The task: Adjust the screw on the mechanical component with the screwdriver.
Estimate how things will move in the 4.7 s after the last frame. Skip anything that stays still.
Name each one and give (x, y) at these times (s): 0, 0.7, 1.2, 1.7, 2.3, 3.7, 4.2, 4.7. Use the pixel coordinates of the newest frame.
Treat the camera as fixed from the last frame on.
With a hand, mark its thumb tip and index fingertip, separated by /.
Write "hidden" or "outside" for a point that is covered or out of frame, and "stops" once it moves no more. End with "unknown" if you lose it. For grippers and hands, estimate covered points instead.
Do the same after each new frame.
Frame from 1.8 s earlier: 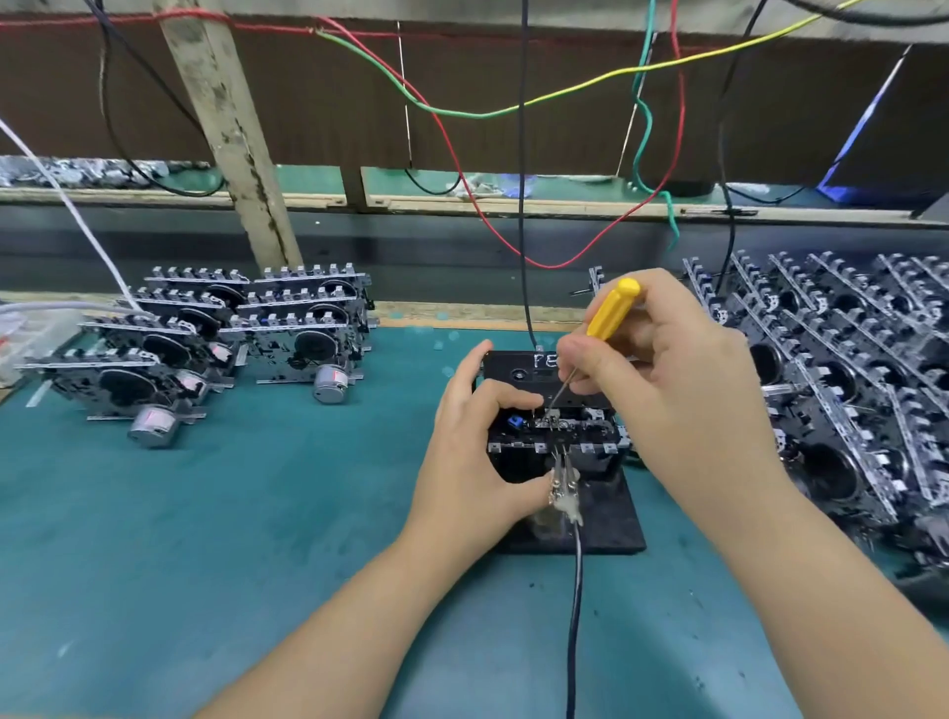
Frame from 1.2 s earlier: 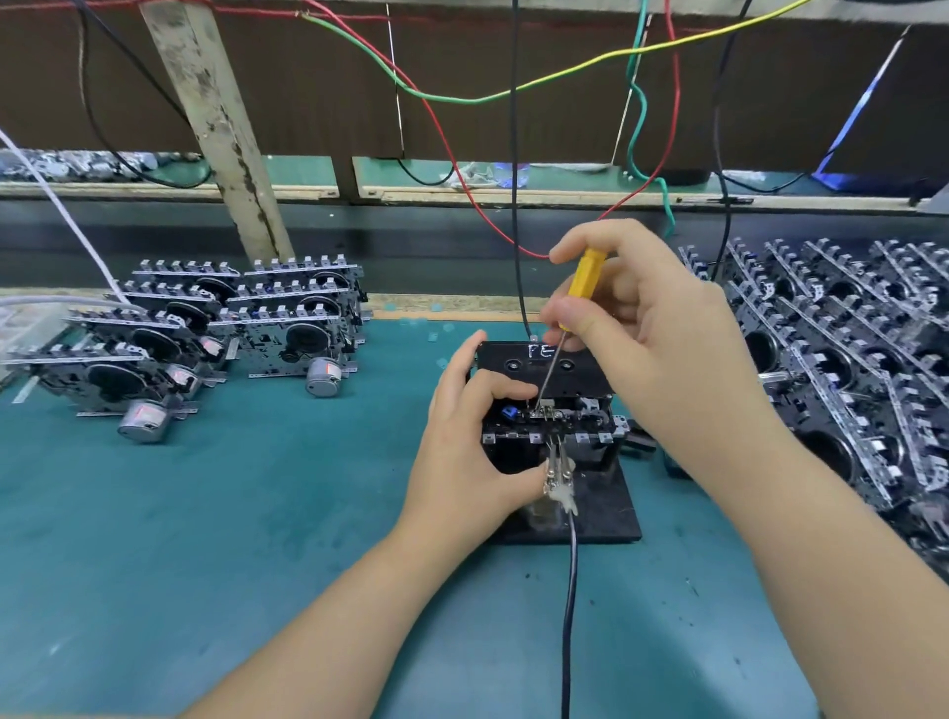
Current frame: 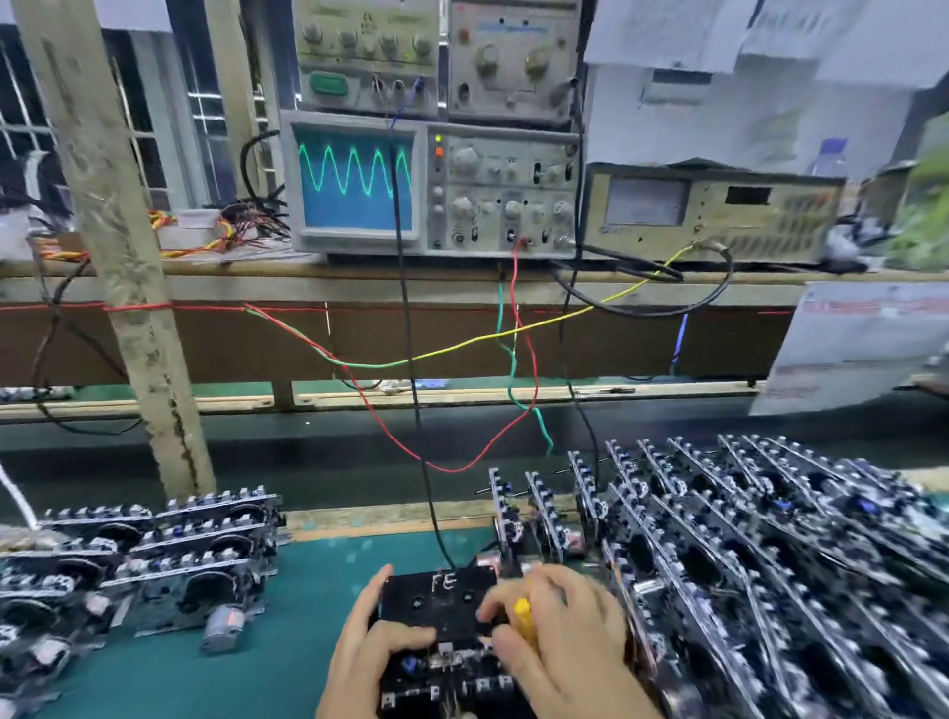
yellow-handled screwdriver: (525, 623) (546, 659) (554, 657) (551, 651) (551, 653) (560, 665) stops
left hand: (454, 671)/(427, 567) outside/(444, 636) outside/(451, 642) outside/(448, 648) outside/(449, 642) outside/(445, 653) unknown
right hand: (491, 618)/(472, 624) (487, 696)/(494, 608) (490, 686)/(506, 624) (490, 690)/(507, 620) (485, 692)/(506, 620) (494, 698)/(510, 623) unknown

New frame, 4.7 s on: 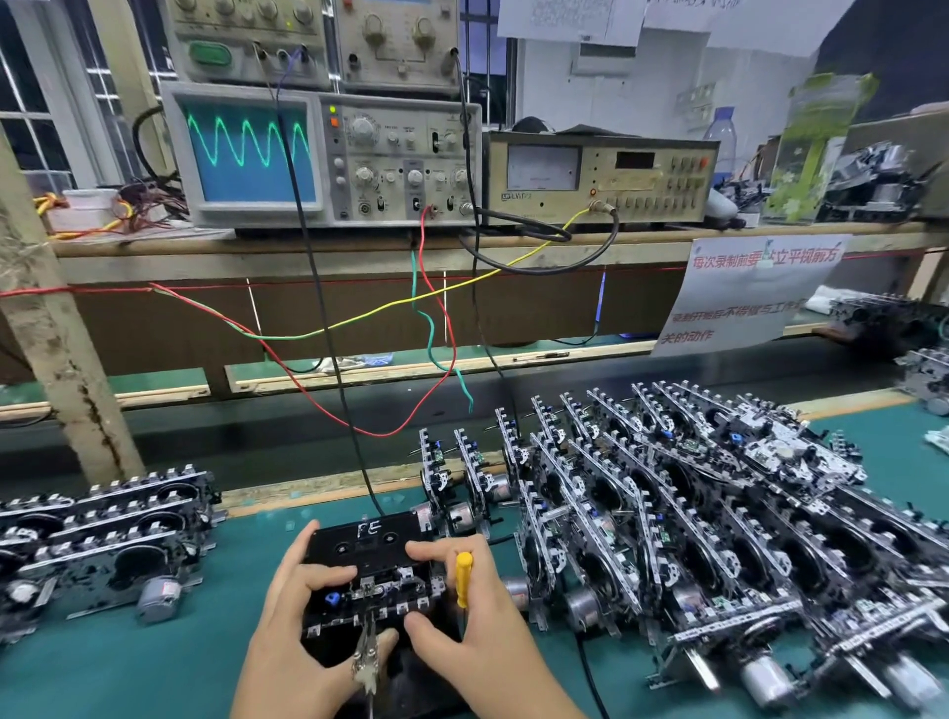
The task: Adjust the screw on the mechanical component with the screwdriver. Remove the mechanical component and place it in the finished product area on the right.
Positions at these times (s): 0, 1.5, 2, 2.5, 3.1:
yellow-handled screwdriver: (464, 581) (459, 580) (402, 591) (575, 417) outside
black cassette tape marked FE: (368, 546) (359, 512) (248, 650) hidden hidden
metal cassette deck mechanism: (374, 596) (374, 596) (357, 585) (498, 456) (883, 376)
metal test probe with black cable: (366, 657) outside hidden hidden hidden
left hand: (384, 639)/(363, 571) (372, 520)/(341, 486) (282, 643)/(290, 639) (465, 448)/(438, 394) (841, 321)/(841, 348)
right hand: (398, 620)/(408, 554) (400, 621)/(420, 520) (393, 607)/(381, 578) (495, 464)/(529, 432) (906, 392)/(942, 373)

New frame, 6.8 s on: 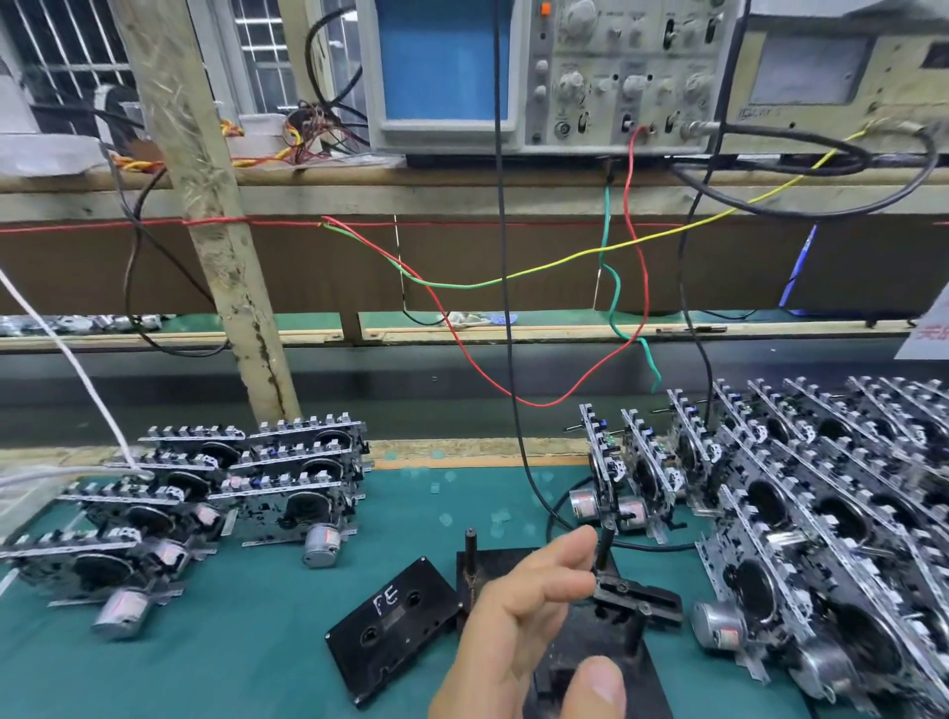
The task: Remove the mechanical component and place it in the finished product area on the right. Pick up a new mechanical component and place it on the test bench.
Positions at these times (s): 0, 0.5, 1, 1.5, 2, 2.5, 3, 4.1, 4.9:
yellow-handled screwdriver: hidden hidden hidden (446, 451) (584, 457) (585, 512) (608, 507) (658, 522) (694, 552)
black cassette tape marked FE: (394, 629) (394, 629) (394, 629) (394, 629) (394, 629) (394, 629) (394, 629) (563, 543) (555, 556)
metal cassette deck mechanism: (292, 510) (292, 510) (310, 506) (347, 498) (539, 500) (540, 572) (551, 577) (570, 606) (573, 623)

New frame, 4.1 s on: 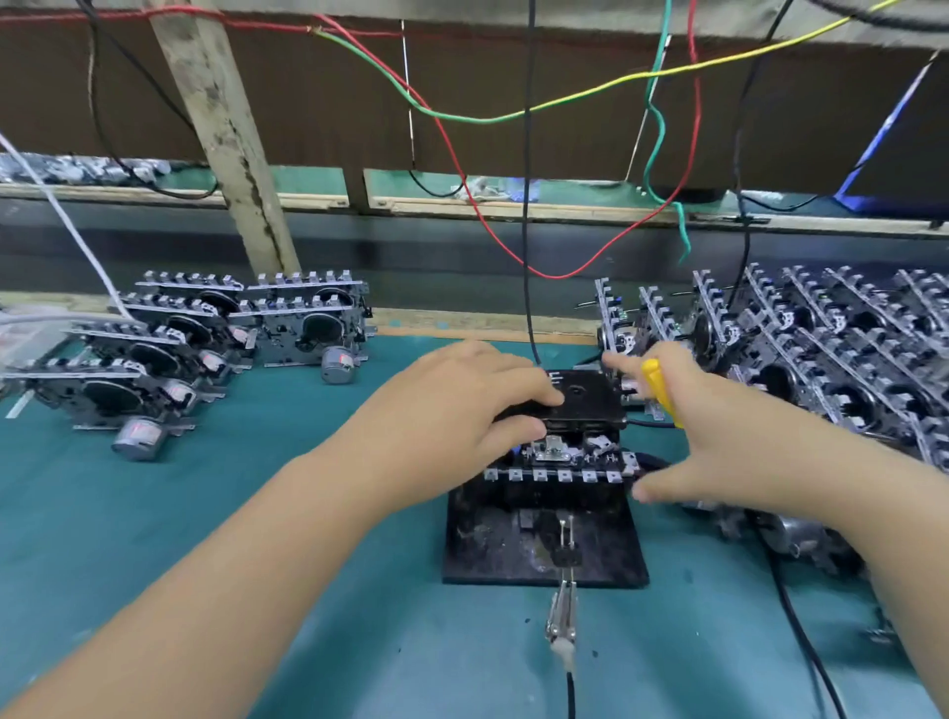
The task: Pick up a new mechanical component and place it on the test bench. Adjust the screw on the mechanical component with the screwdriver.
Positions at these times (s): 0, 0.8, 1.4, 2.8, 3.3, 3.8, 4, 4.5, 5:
yellow-handled screwdriver: (661, 390) (696, 413) (702, 435) (608, 351) (595, 344) (596, 337) (595, 346) (562, 345) (650, 440)
black cassette tape marked FE: (560, 397) (547, 401) (535, 400) stops
metal test probe with black cable: (562, 623) (562, 623) (562, 534) (564, 522) (566, 524) (562, 521) (560, 535) (557, 517) (552, 514)
left hand: (543, 415)/(559, 390) (535, 526)/(552, 419) (584, 527)/(564, 439) (572, 506)/(565, 432) (591, 520)/(567, 431) (585, 515)/(564, 434) (579, 527)/(563, 446) (587, 519)/(552, 431) (582, 525)/(563, 427)
right hand: (622, 491)/(657, 400) (640, 400)/(675, 418) (634, 413)/(656, 433) (571, 362)/(594, 356) (554, 356)/(584, 311) (563, 347)/(586, 319) (549, 358)/(579, 307) (518, 354)/(538, 338) (610, 448)/(602, 421)

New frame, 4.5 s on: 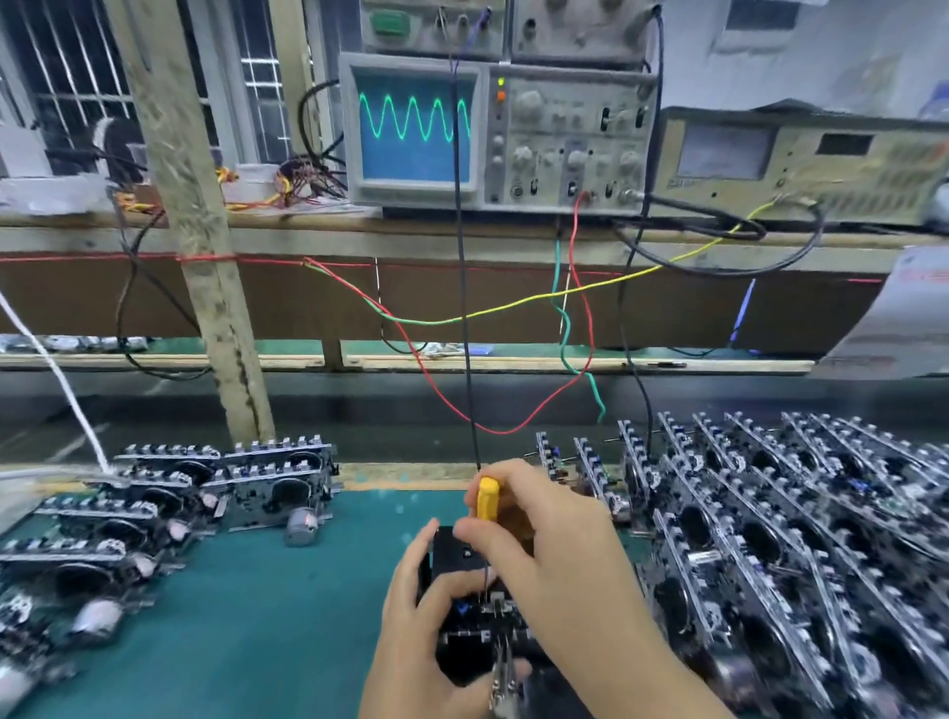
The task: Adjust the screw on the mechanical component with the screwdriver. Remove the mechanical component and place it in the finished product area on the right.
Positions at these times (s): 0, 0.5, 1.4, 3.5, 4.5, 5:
yellow-handled screwdriver: (488, 511) (579, 590) (593, 608) outside outside (582, 493)
metal cassette deck mechanism: (482, 618) (482, 618) (482, 618) (908, 393) outside hidden
left hand: (535, 679)/(498, 585) (531, 687)/(505, 582) (523, 680)/(506, 586) (908, 384)/(835, 337) unknown
right hand: (454, 521)/(468, 508) (544, 601)/(538, 573) (541, 643)/(549, 579) (885, 409)/outside outside (554, 506)/(568, 494)

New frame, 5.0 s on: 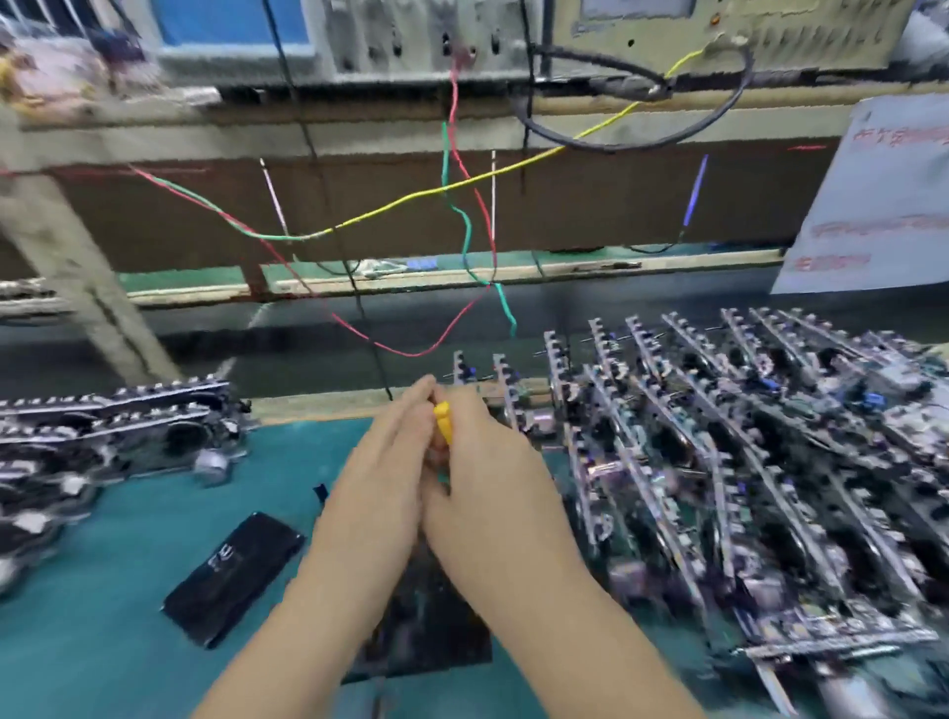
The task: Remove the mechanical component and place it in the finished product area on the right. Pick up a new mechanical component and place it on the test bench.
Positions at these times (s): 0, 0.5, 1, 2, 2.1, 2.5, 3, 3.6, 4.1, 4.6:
yellow-handled screwdriver: (443, 422) (195, 443) (222, 406) (400, 469) (397, 472) (439, 456) (451, 460) (469, 478) (463, 491) (499, 515)
black cassette tape marked FE: (233, 578) (233, 578) (233, 578) (233, 578) (233, 578) (233, 578) (365, 490) (379, 488) (371, 490) (371, 490)
metal cassette deck mechanism: (163, 445) (156, 442) (210, 454) (367, 520) (367, 522) (385, 520) (390, 543) (372, 548) stops
metal test probe with black cable: hidden hidden outside outside outside outside outside outside (378, 617) hidden
left hand: (436, 395)/(460, 371) (107, 451)/(135, 406) (168, 457)/(189, 435) (311, 592)/(323, 421) (315, 589)/(326, 420) (305, 600)/(301, 439) (348, 542)/(361, 492) (339, 568)/(374, 499) (399, 612)/(368, 522) (361, 579)/(333, 483)
right hand: (413, 439)/(426, 425) (190, 473)/(192, 467) (209, 453)/(213, 419) (395, 572)/(385, 494) (397, 573)/(375, 499) (432, 583)/(438, 474) (428, 584)/(448, 479) (434, 488)/(454, 496) (427, 491)/(448, 504) (465, 544)/(451, 545)

